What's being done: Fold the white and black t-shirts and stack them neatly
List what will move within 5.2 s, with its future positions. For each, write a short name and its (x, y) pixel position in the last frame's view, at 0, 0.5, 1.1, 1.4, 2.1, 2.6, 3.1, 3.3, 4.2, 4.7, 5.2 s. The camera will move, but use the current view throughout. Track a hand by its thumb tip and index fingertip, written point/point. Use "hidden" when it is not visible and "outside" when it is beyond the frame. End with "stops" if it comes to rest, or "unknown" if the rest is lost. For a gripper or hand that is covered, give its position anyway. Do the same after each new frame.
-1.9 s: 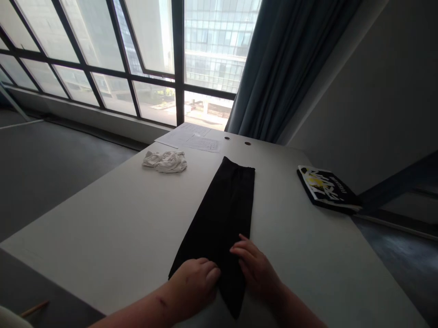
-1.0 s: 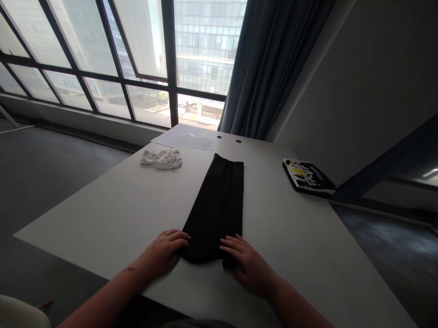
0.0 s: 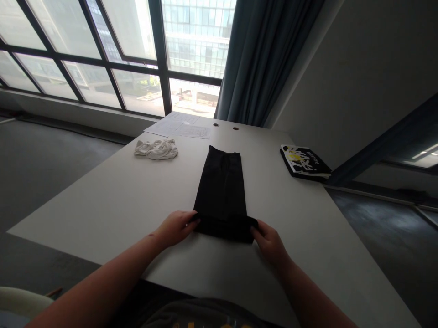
left hand: (197, 219)/(199, 222) (198, 200)/(195, 201) (203, 203)/(205, 198) (203, 202)/(205, 199) (203, 202)/(205, 199) (203, 200)/(203, 199) (200, 199)/(202, 195) (200, 198)/(202, 192) (209, 216)/(211, 199) (194, 198)/(195, 196) (198, 202)/(204, 192)
right hand: (249, 225)/(245, 228) (244, 209)/(248, 200) (228, 207)/(229, 205) (230, 209)/(228, 204) (230, 208)/(228, 206) (230, 206)/(227, 205) (230, 204)/(227, 198) (235, 202)/(233, 202) (239, 219)/(242, 205) (246, 213)/(245, 205) (244, 212)/(244, 208)

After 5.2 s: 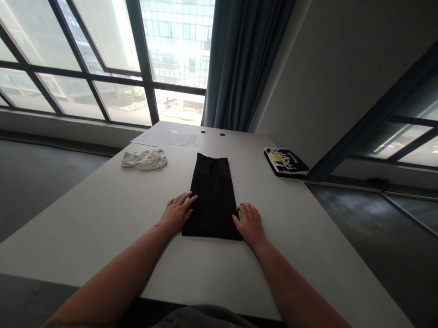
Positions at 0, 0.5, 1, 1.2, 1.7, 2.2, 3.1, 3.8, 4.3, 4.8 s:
plain black t-shirt: (212, 197) (210, 213) (209, 233) (208, 234) (210, 231) (210, 237) (210, 235) (210, 228) (212, 222) (217, 230)
left hand: (191, 209)/(196, 199) (187, 228)/(195, 216) (188, 201)/(193, 192) (196, 184)/(198, 177) (198, 174)/(198, 170) (187, 205)/(192, 204) (205, 202)/(206, 190) (184, 287)/(197, 265) (174, 255)/(191, 244) (184, 237)/(188, 235)
right hand: (235, 215)/(235, 210) (235, 234)/(229, 221) (228, 210)/(226, 201) (224, 189)/(223, 182) (226, 177)/(226, 173) (234, 204)/(230, 190) (226, 201)/(229, 190) (227, 282)/(221, 266) (244, 260)/(226, 249) (252, 242)/(248, 243)

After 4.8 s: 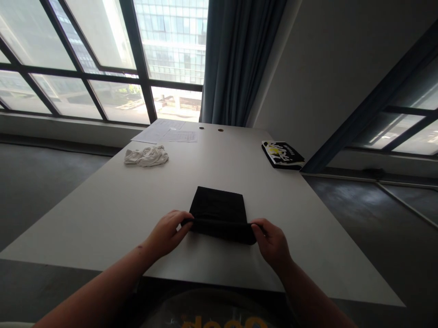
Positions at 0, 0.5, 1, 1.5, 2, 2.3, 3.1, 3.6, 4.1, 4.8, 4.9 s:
plain black t-shirt: (219, 215) (220, 207) (224, 204) (217, 205) stops
left hand: (190, 222)/(193, 220) (203, 189)/(203, 187) (211, 194)/(215, 191) (208, 198)/(207, 187) (203, 198)/(198, 187) (202, 193)/(195, 185) (199, 192)/(197, 184) unknown
right hand: (251, 223)/(247, 225) (239, 192)/(238, 195) (238, 188)/(236, 186) (223, 201)/(229, 189) (229, 199)/(235, 189) (231, 196)/(237, 187) (231, 197)/(233, 187) stops

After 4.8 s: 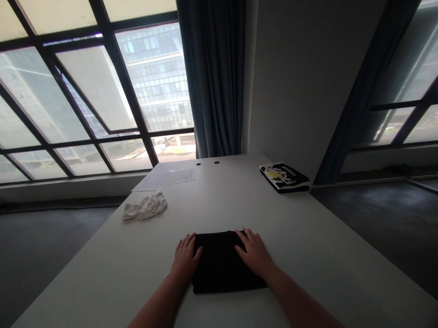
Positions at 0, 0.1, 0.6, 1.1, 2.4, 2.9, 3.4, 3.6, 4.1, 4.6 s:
plain black t-shirt: (222, 262) (223, 262) (221, 264) (219, 261) (251, 197) (271, 153) (276, 167) (278, 173) stops
crumpled white t-shirt: (145, 207) (145, 207) (145, 207) (145, 207) (145, 207) (145, 207) (145, 207) (145, 207) (146, 203) (177, 210)
left hand: (198, 248)/(197, 236) (198, 247)/(197, 237) (198, 245)/(194, 231) (196, 243)/(199, 241) (194, 245)/(195, 243) (191, 241)/(192, 238) (189, 235)/(190, 234) (171, 221)/(171, 217) (159, 209)/(150, 210) (187, 222)/(182, 215)
right hand: (237, 246)/(236, 231) (238, 246)/(236, 231) (241, 242)/(243, 228) (240, 239)/(240, 235) (255, 179)/(250, 181) (286, 163)/(284, 158) unknown

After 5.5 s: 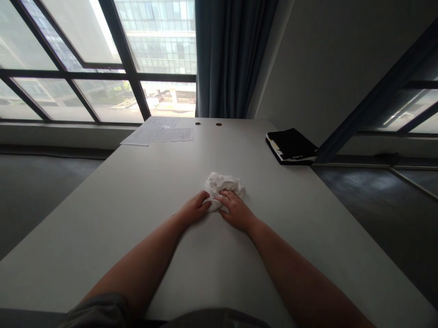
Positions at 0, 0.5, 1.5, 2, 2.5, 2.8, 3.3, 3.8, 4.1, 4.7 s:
crumpled white t-shirt: (223, 187) (218, 193) (202, 189) (209, 191) (209, 191) (208, 191) (207, 191) (206, 188) (214, 189) (228, 188)
left hand: (209, 202)/(209, 201) (201, 194)/(200, 197) (213, 211)/(216, 206) (210, 201)/(211, 194) (196, 191)/(195, 184) (199, 194)/(197, 185) (199, 202)/(207, 197) (194, 191)/(196, 188) (193, 189)/(196, 189) (203, 202)/(210, 200)
right hand: (221, 208)/(215, 199) (228, 196)/(228, 198) (226, 200)/(220, 187) (233, 190)/(235, 196) (244, 186)/(248, 194) (231, 194)/(235, 198) (223, 207)/(223, 207) (219, 211)/(215, 207) (239, 197)/(236, 196) (220, 209)/(216, 189)

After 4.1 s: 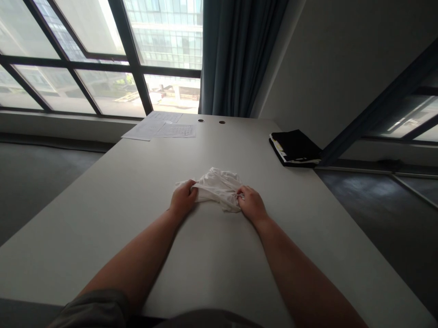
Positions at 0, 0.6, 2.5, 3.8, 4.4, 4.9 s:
crumpled white t-shirt: (216, 188) (230, 187) (233, 193) (236, 185) (231, 188) (232, 189)
left hand: (195, 187)/(197, 187) (204, 200)/(211, 198) (210, 204)/(208, 195) (210, 206)/(214, 196) (198, 183)/(202, 184) (200, 192)/(203, 177)
right hand: (241, 197)/(237, 196) (221, 208)/(218, 188) unknown

